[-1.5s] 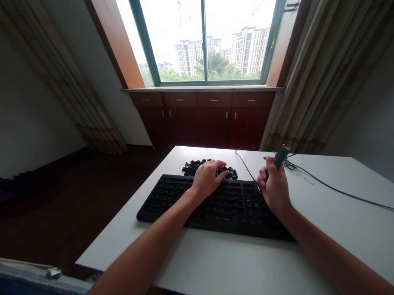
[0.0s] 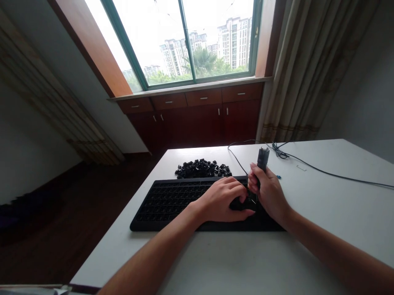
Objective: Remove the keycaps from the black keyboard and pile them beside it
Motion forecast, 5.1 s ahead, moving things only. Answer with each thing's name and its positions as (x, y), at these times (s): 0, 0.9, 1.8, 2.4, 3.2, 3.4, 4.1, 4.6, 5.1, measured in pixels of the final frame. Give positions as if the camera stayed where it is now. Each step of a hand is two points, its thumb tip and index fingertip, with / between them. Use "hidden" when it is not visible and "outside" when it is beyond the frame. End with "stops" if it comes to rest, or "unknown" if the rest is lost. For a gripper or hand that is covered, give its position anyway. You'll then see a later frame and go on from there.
dark gray keycap puller: (260, 170) (244, 173) (232, 180) (234, 186) (234, 182) (234, 185) (236, 192) (234, 181) (268, 163)
left hand: (254, 214)/(242, 204) (242, 180)/(242, 167) (240, 181)/(245, 179) (244, 190)/(247, 189) (244, 184)/(247, 183) (247, 190)/(249, 188) (251, 196)/(251, 191) (247, 186)/(248, 182) (254, 198)/(247, 187)
right hand: (250, 163)/(254, 174) (235, 176)/(234, 180) (233, 193)/(225, 192) (236, 194)/(222, 185) (230, 194)/(227, 196) (231, 194)/(227, 196) (235, 196)/(228, 195) (231, 189)/(231, 193) (253, 163)/(262, 180)

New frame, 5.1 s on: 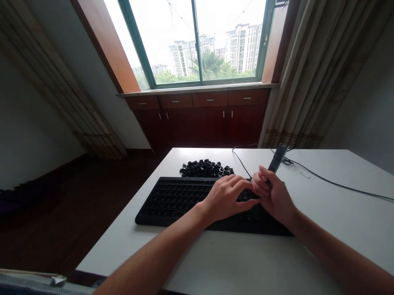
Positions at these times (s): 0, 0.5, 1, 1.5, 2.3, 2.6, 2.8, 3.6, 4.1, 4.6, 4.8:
dark gray keycap puller: (273, 167) (273, 167) (279, 168) (272, 168) (276, 174) (278, 172) (278, 170) (246, 166) (244, 172) (234, 175) (234, 180)
black keycap: hidden (252, 192) (213, 172) hidden hidden hidden hidden hidden hidden hidden hidden
left hand: (258, 201)/(251, 189) (252, 197)/(253, 194) (218, 170)/(218, 170) (236, 178)/(233, 174) (250, 201)/(249, 182) (248, 206)/(248, 184) (247, 206)/(246, 191) (246, 204)/(234, 200) (238, 175)/(233, 167) (242, 181)/(246, 178) (243, 184)/(246, 181)
right hand: (258, 167)/(266, 183) (264, 162)/(266, 177) (269, 161)/(263, 175) (260, 166)/(256, 177) (263, 164)/(258, 178) (265, 162)/(264, 177) (264, 162)/(264, 182) (237, 166)/(246, 183) (235, 175)/(231, 183) (231, 183)/(224, 180) (231, 187)/(226, 186)

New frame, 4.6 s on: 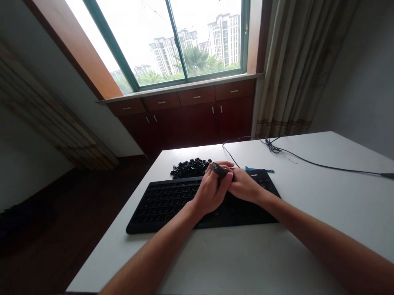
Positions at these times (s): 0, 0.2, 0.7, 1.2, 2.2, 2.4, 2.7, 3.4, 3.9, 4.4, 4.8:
dark gray keycap puller: (222, 172) (222, 177) (224, 185) (223, 182) (241, 152) (254, 153) (251, 152) stops
black keycap: hidden hidden hidden hidden hidden hidden (234, 192) (187, 156) hidden hidden hidden
left hand: (229, 177)/(233, 173) (230, 180)/(233, 176) (232, 186)/(235, 179) (230, 183)/(233, 177) (235, 179)/(227, 165) (244, 204)/(235, 184) (241, 203)/(238, 190) (188, 159)/(188, 153) (187, 161)/(186, 158) (189, 162)/(189, 158) (225, 181)/(225, 178)
right hand: (220, 180)/(213, 178) (221, 183)/(216, 183) (218, 182)/(219, 187) (218, 182)/(219, 186) (237, 155)/(234, 155) (251, 148)/(246, 151) (249, 148)/(244, 151) stops

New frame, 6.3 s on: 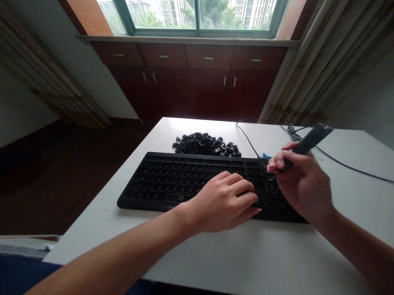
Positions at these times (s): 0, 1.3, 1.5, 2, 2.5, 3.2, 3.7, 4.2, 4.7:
dark gray keycap puller: (295, 153) (298, 164) (297, 164) (300, 171) (300, 173) (296, 173) (292, 171) (295, 172) (285, 170)
left hand: (261, 212)/(255, 202) (257, 210)/(266, 204) (255, 215)/(264, 212) (254, 217)/(260, 213) (272, 214)/(260, 210) (267, 210)/(266, 208) (266, 212)/(269, 210) (270, 212)/(264, 209) (271, 211)/(265, 209)
right hand: (286, 153)/(289, 149) (290, 147)/(291, 172) (284, 153)/(288, 176) (285, 161)/(292, 181) (285, 163)/(292, 184) (282, 161)/(288, 176) (280, 162)/(282, 173) (286, 161)/(281, 177) (271, 164)/(276, 181)

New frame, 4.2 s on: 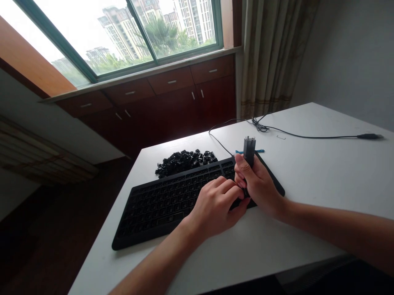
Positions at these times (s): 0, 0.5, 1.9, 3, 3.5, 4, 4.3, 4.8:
dark gray keycap puller: (247, 161) (239, 163) (229, 178) (230, 212) (239, 174) (249, 163) (253, 160) (260, 154)
left hand: (246, 201)/(241, 200) (246, 200)/(242, 200) (224, 187)/(224, 164) (250, 217)/(239, 205) (248, 209)/(225, 171) (248, 202)/(238, 185) (245, 199)/(240, 192) (225, 182)/(222, 178)
right hand: (236, 156)/(241, 169) (227, 162)/(237, 174) (222, 191)/(222, 192) (225, 213)/(223, 211) (222, 178)/(230, 186) (226, 167)/(245, 180) (232, 164)/(248, 181) (239, 151)/(252, 167)

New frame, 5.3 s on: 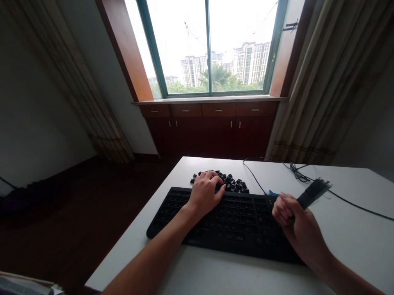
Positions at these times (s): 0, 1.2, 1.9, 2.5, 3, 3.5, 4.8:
dark gray keycap puller: (303, 202) (291, 202) (292, 200) (289, 200) (289, 197) (292, 203) (245, 206)
left hand: (224, 184)/(222, 184) (271, 246)/(266, 237) (274, 258)/(268, 247) (267, 246)/(259, 243) (269, 252)/(275, 239) (269, 243)/(267, 239) (257, 212)/(259, 206)
right hand: (278, 193)/(291, 215) (287, 188)/(281, 207) (289, 187)/(281, 200) (287, 186)/(279, 198) (285, 188)/(284, 196) (279, 192)/(292, 217) (255, 223)/(246, 207)

